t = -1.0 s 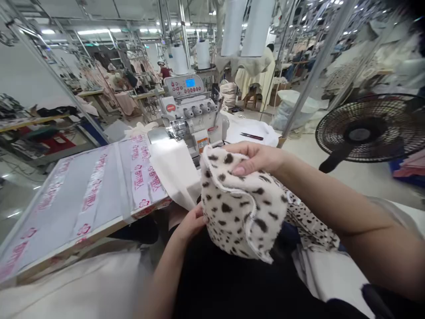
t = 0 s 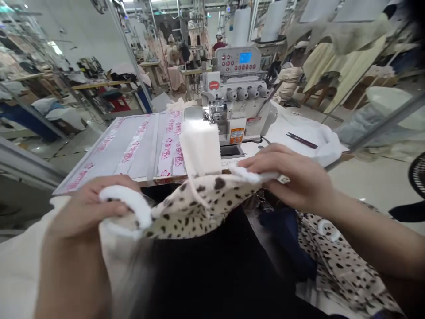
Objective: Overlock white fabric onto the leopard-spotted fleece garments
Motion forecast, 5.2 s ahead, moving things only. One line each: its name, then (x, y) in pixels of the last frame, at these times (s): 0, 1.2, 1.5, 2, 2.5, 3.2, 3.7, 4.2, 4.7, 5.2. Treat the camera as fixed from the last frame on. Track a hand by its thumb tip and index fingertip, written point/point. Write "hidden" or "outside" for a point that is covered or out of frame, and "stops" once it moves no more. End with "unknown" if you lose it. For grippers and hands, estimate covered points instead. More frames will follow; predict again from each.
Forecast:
leopard-spotted fleece hood with white ears: (196, 206) (203, 224) (209, 221) (207, 222) (207, 223) (209, 220) (232, 235) (174, 195) (195, 158) (197, 156)
left hand: (131, 209)/(138, 199) (186, 235)/(188, 236) (177, 238)/(176, 233) (183, 240)/(182, 232) (183, 240)/(181, 232) (199, 235)/(196, 218) (184, 213)/(185, 212) unknown
right hand: (260, 181)/(248, 176) (232, 228)/(240, 229) (252, 216)/(256, 221) (234, 235)/(245, 214) (238, 234)/(245, 216) (219, 233)/(216, 226) (245, 224)/(244, 226) (222, 212)/(211, 199) (214, 157)/(214, 152) (213, 159)/(219, 159)

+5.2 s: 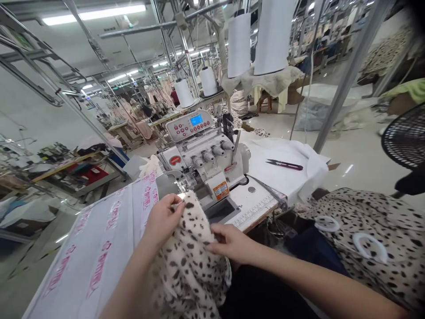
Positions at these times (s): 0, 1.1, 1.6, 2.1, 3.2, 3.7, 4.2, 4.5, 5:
leopard-spotted fleece hood with white ears: (187, 261) (196, 257) (200, 259) (195, 254) hidden hidden (192, 229) (177, 267) (184, 260)
left hand: (184, 203)/(181, 207) (190, 218)/(194, 202) (197, 213)/(193, 197) (193, 210)/(192, 197) unknown
right hand: (209, 252)/(216, 244) (208, 267)/(220, 264) (208, 258)/(219, 256) (211, 251)/(220, 246) unknown

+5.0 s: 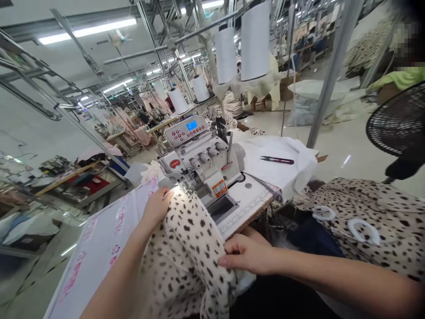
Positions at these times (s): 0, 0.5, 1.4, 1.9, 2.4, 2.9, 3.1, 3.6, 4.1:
leopard-spotted fleece hood with white ears: (189, 253) (184, 245) (176, 243) (166, 241) (162, 235) (144, 244) (151, 267) (183, 277) (190, 280)
white fabric piece: (164, 211) (164, 211) (164, 211) (164, 211) (212, 248) (192, 265) (201, 269) (226, 286) (240, 307)
left hand: (171, 192)/(170, 197) (166, 181)/(166, 181) (121, 249)/(118, 248) (191, 291)/(167, 287) (135, 295)/(135, 267) (77, 310)/(84, 282) outside outside outside
right hand: (219, 263)/(235, 267) (204, 225)/(219, 231) (223, 254)/(228, 252) (208, 278)/(202, 269) (219, 269)/(207, 252) (183, 306)/(183, 288) (201, 313)/(201, 299) outside outside

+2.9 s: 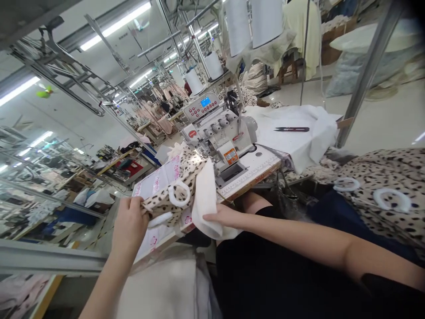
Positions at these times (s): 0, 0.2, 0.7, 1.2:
leopard-spotted fleece hood with white ears: (174, 186) (180, 194) (200, 202) (204, 203)
white fabric piece: (207, 202) (213, 203) (229, 208) (238, 217)
left hand: (143, 210)/(144, 200) (157, 219)/(164, 216) (224, 249)/(228, 240) (235, 250)/(240, 237)
right hand: (201, 219)/(201, 215) (212, 223)/(213, 220) (235, 251)/(237, 247) (244, 248)/(249, 255)

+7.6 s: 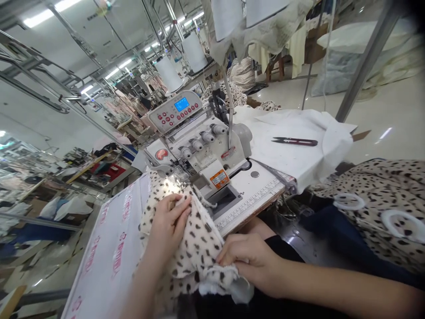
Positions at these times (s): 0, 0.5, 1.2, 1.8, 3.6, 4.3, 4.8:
leopard-spotted fleece hood with white ears: (185, 237) (173, 221) (171, 220) (179, 220) (161, 235) (163, 235) (161, 224)
white fabric piece: (240, 289) (234, 268) (239, 272) (238, 263) (216, 270) (217, 257) (218, 262)
left hand: (186, 210)/(190, 197) (196, 211)/(191, 211) (190, 198)/(186, 207) (189, 209)/(189, 199) unknown
right hand: (227, 262)/(224, 275) (216, 241)/(209, 251) (212, 247)/(203, 250) (222, 239)/(213, 248) (210, 248)/(208, 258) (214, 231)/(204, 241) (215, 231)/(203, 239)

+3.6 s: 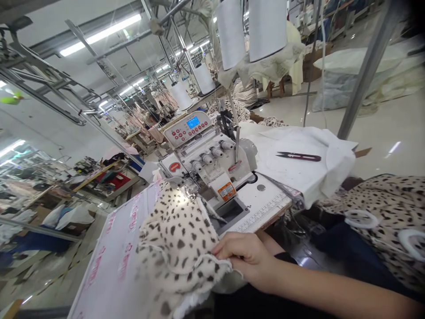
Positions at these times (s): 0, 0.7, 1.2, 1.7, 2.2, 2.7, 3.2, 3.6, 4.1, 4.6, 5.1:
leopard-spotted fleece hood with white ears: (176, 244) (175, 244) (174, 233) (174, 225) (175, 225) (170, 221) (168, 209) (170, 207) (170, 212) (173, 210) (173, 213)
white fabric piece: (229, 282) (228, 270) (230, 275) (228, 267) (226, 263) (214, 252) (211, 251) (205, 260) (210, 258) (209, 246) (207, 245)
right hand: (223, 259)/(220, 269) (224, 243)/(215, 252) (226, 243)/(214, 250) (219, 228)/(210, 236) (216, 224)/(206, 231) (205, 207)/(196, 211) (205, 236)/(206, 236) (195, 248)/(197, 255) (203, 244)/(209, 254) (206, 230)/(212, 239) (207, 237)/(206, 239)

